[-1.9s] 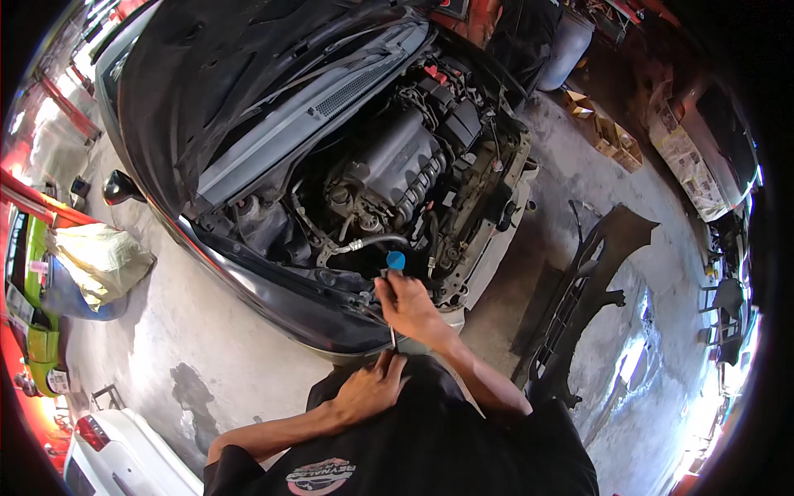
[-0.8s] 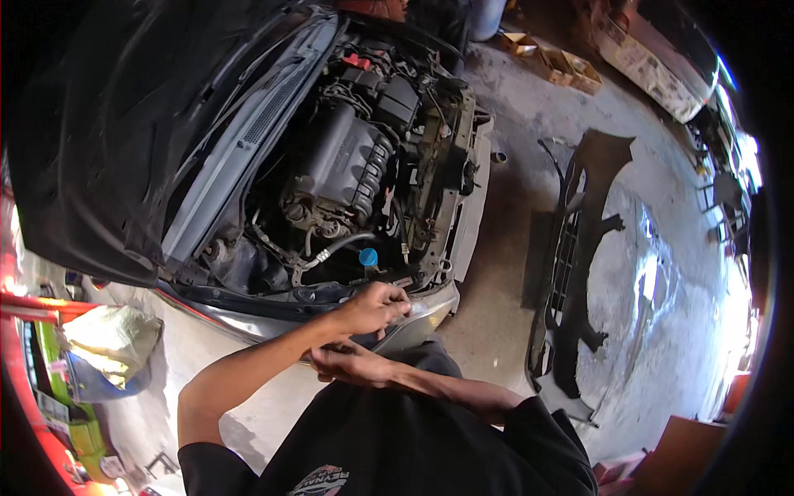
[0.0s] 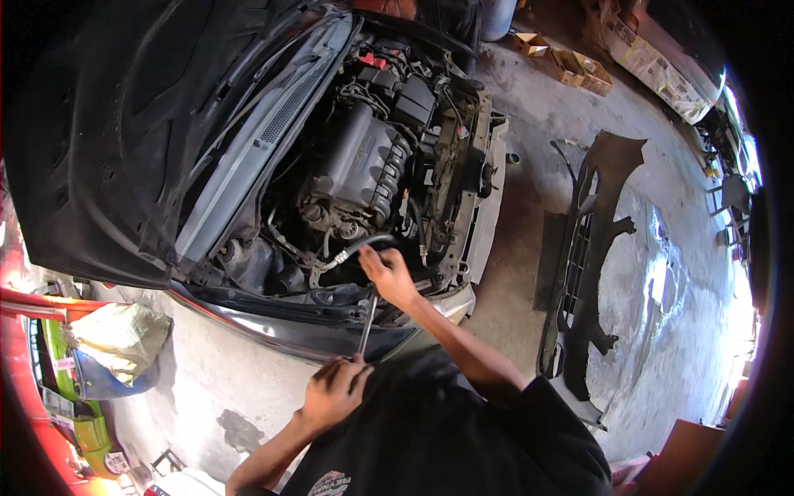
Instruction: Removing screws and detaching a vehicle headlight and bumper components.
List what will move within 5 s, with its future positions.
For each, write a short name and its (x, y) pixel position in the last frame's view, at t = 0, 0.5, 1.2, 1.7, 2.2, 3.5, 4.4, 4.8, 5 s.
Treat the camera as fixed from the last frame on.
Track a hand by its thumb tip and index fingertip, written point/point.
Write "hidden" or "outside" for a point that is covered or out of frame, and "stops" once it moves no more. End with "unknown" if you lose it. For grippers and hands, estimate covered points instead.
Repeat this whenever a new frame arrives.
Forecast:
metal T-handle socket wrench: (367, 325) (352, 291) (348, 324) (352, 343) (362, 348) (343, 337) (335, 314) (318, 327) (305, 342)
left hand: (364, 367)/(357, 365) (402, 326)/(401, 319) (322, 282)/(317, 294) (378, 377)/(346, 382) (355, 347)/(357, 334) (332, 347)/(351, 332) (362, 354)/(389, 308) (314, 363)/(336, 326) (310, 355)/(335, 321)
right hand: (361, 251)/(370, 277) (316, 272)/(321, 283) (369, 352)/(387, 356) (314, 285)/(325, 287) (315, 282)/(329, 303) (332, 342)/(332, 330) (335, 326)/(337, 318) stops

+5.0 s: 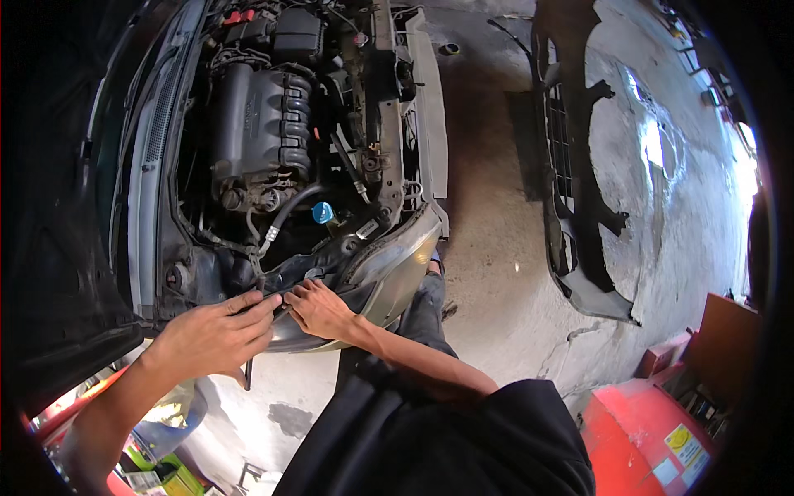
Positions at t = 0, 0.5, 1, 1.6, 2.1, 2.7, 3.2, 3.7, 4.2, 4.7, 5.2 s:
metal T-handle socket wrench: (253, 347) (277, 323) (289, 378) (279, 341) (286, 336) (308, 304) (297, 273) (285, 283) (298, 336) (300, 310) (294, 295)
left hand: (249, 369)/(255, 326) (277, 324)/(246, 308) (264, 353)/(278, 324) (283, 335)/(243, 331) (260, 355)/(262, 318) (297, 315)/(280, 302) (286, 296)/(267, 290) (325, 351)/(278, 310) (302, 373)/(271, 301) (294, 318)/(257, 297) (356, 317)/(352, 296)
right hand: (291, 310)/(291, 300) (288, 316)/(291, 307) (298, 325)/(301, 316) (298, 320)/(298, 309) (294, 334)/(278, 321) (305, 308)/(289, 301) (308, 266)/(306, 275) (280, 260)/(295, 284) (291, 303)/(292, 299) (331, 293)/(353, 306) (242, 313)/(255, 287)

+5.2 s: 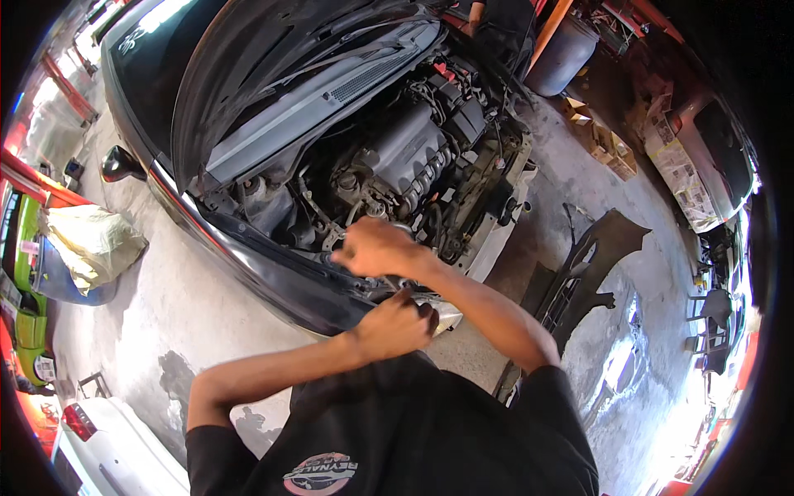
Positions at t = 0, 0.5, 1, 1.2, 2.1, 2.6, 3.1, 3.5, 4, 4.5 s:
metal T-handle socket wrench: (387, 283) (409, 298) (388, 269) (391, 273) (345, 277) (200, 396) (207, 394) (203, 377) (204, 388) (217, 392)
left hand: (415, 327)/(422, 312) (444, 279)/(439, 287) (368, 236)/(370, 242) (377, 322)/(382, 312) (308, 219)/(302, 230) (121, 368)/(143, 390) (146, 364)/(169, 385) (156, 348)/(180, 369) (155, 357)/(174, 376) (167, 364)/(185, 383)
right hand: (337, 263)/(357, 255) (368, 300)/(373, 302) (416, 284)/(413, 305) (380, 225)/(383, 234) (390, 291)/(393, 294) (358, 290)/(366, 287) (376, 292)/(380, 287) stops

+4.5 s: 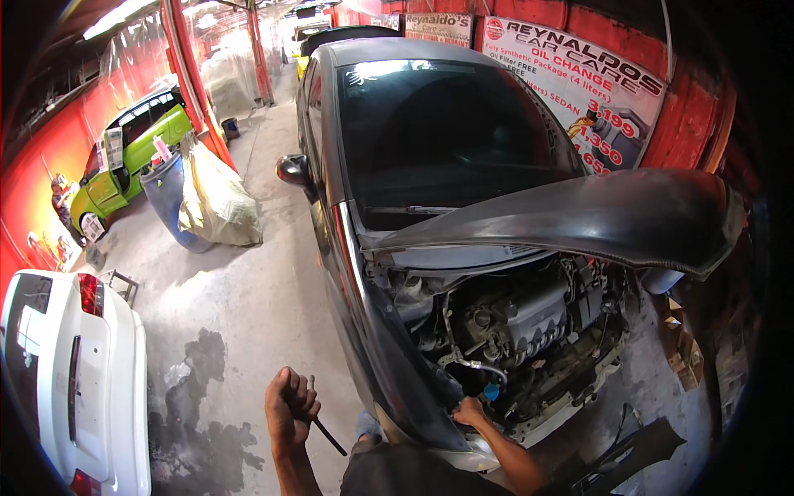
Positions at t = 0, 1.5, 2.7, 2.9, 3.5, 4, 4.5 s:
metal T-handle socket wrench: (315, 419) (315, 419) (325, 412) stops
left hand: (285, 370)/(287, 393) (296, 370)/(300, 391) (300, 363)/(300, 385) (293, 362)/(292, 385) (292, 358)/(292, 380) stops

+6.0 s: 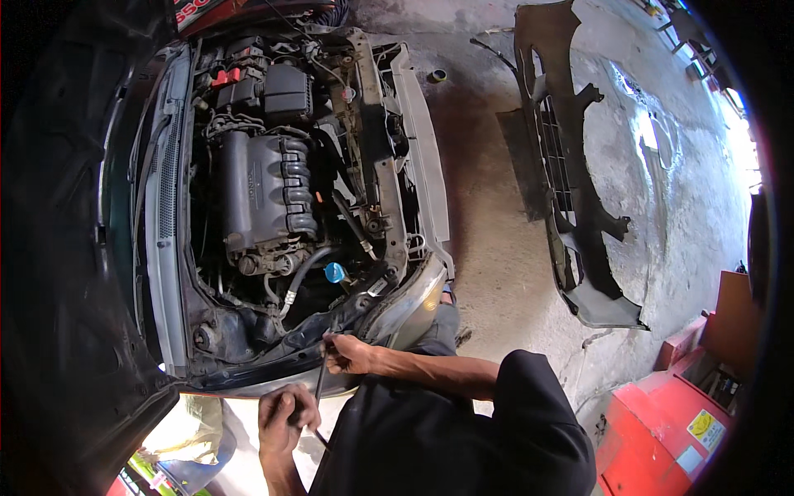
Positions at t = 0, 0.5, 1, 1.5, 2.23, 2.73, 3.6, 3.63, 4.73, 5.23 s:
metal T-handle socket wrench: (318, 397) (328, 371) (328, 362) (313, 350) (326, 332) (336, 327) (353, 307) (354, 307) (361, 322) (350, 321)
left hand: (290, 395)/(308, 407) (330, 371)/(326, 356) (325, 347)/(328, 338) (310, 343)/(307, 336) (293, 319)/(296, 314) (327, 339)/(315, 329) (336, 339)/(319, 317) (341, 339)/(323, 318) (340, 334)/(341, 319) (334, 327)/(327, 320)
right hand: (322, 335)/(325, 350) (354, 315)/(349, 328) (356, 317)/(350, 339) (320, 360)/(331, 351) (337, 339)/(338, 317) (348, 322)/(348, 312) (349, 307)/(354, 296) (350, 307)/(354, 295) (362, 316)/(359, 308) (355, 314)/(353, 304)

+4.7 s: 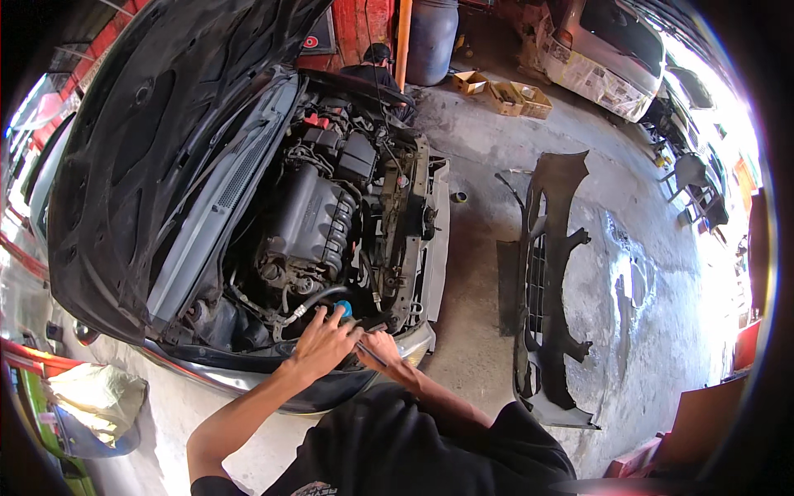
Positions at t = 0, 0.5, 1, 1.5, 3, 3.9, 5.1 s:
metal T-handle socket wrench: (361, 346) (354, 341) (358, 333) (358, 347) (370, 323) (369, 320) (371, 328)
left hand: (351, 339)/(356, 328) (349, 331)/(342, 327) (352, 330)/(369, 314) (354, 329)/(366, 312) (362, 323)/(348, 322) (361, 320)/(345, 317) (364, 338)/(359, 328)

